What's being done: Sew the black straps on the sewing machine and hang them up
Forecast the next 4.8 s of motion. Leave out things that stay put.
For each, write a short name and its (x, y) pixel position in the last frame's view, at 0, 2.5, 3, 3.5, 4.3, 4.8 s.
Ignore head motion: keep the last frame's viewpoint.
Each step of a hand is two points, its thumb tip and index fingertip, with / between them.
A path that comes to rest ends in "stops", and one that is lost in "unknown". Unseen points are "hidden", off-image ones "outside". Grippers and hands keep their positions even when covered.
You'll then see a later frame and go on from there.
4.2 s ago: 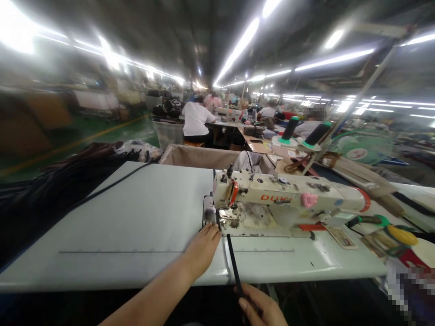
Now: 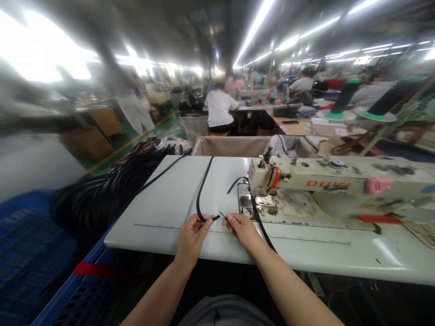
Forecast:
black strap: (199, 195) (158, 176) hidden hidden hidden hidden
black strap: (260, 223) hidden (258, 213) (259, 219) (255, 206) (251, 195)
small thread snips: (225, 218) hidden hidden (262, 239) (268, 240) (269, 239)
left hand: (211, 220)/(209, 218) (147, 209)/(151, 203) (247, 224)/(257, 218) (250, 229)/(259, 217) (253, 219)/(256, 210) (248, 213)/(254, 206)

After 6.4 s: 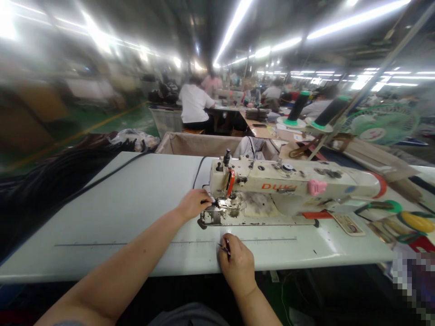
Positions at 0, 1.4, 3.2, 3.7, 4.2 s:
black strap: (198, 174) (191, 194) hidden (213, 238) (211, 239)
small thread snips: (227, 247) (239, 248) hidden outside outside
left hand: (209, 202)/(212, 202) (213, 233)/(218, 218) unknown
right hand: (229, 246)/(222, 241) (232, 241)/(227, 240) outside (326, 325)/outside outside

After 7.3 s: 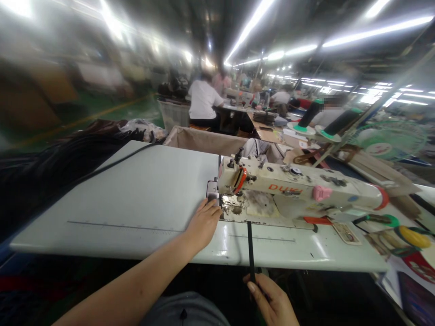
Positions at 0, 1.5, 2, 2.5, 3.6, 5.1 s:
black strap: (220, 197) hidden (218, 168) hidden (169, 185) (56, 203)
black strap: (251, 254) (221, 218) (221, 216) (222, 217) (222, 214) (221, 201)
small thread snips: hidden (228, 238) (227, 236) (231, 236) (194, 211) hidden
right hand: (249, 282)/(243, 283) (223, 236)/(222, 224) (223, 234)/(221, 222) (227, 234)/(226, 220) (196, 206)/(190, 216) (223, 229)/(222, 217)

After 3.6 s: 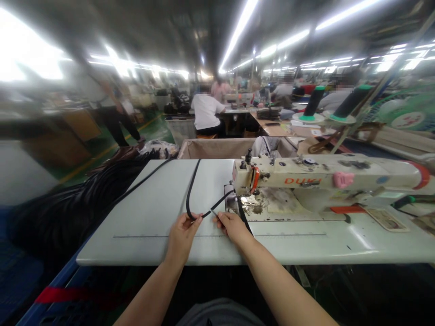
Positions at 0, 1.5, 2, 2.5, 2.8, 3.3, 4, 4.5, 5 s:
black strap: (189, 195) (101, 224) (86, 234) (119, 202) (137, 185) hidden hidden hidden hidden
black strap: (243, 216) (240, 204) (240, 204) (241, 204) (240, 210) (243, 219) (244, 221) (241, 209) (237, 199)
small thread snips: (216, 216) hidden hidden hidden hidden (248, 237) (261, 238) stops
left hand: (202, 218)/(197, 216) (36, 269)/(38, 272) (41, 259)/(31, 265) unknown
right hand: (217, 211)/(213, 222) (247, 231)/(243, 219) unknown

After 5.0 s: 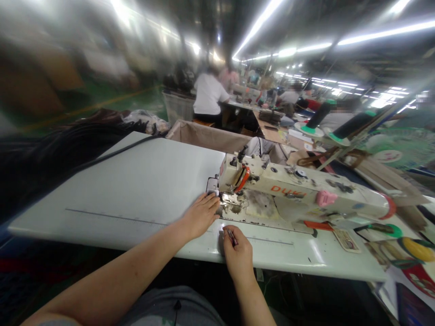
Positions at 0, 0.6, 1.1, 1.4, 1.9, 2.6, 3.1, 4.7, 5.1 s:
black strap: (219, 194) (218, 192) (214, 165) (206, 165) (196, 171) (201, 182) (181, 193) hidden hidden
small thread snips: (232, 237) (233, 239) (234, 243) (233, 242) (233, 240) (235, 243) (278, 274) outside outside
left hand: (218, 214)/(221, 203) (215, 202)/(220, 199) (220, 190)/(224, 188) (216, 193)/(217, 192) (213, 200)/(215, 200) (219, 213)/(220, 210) (215, 230)/(216, 220) unknown
right hand: (226, 231)/(222, 231) (227, 233)/(223, 232) (229, 237)/(224, 234) (229, 237)/(224, 234) (229, 238)/(223, 234) (229, 237)/(225, 235) (273, 262)/(257, 260) outside (326, 320)/(318, 324)

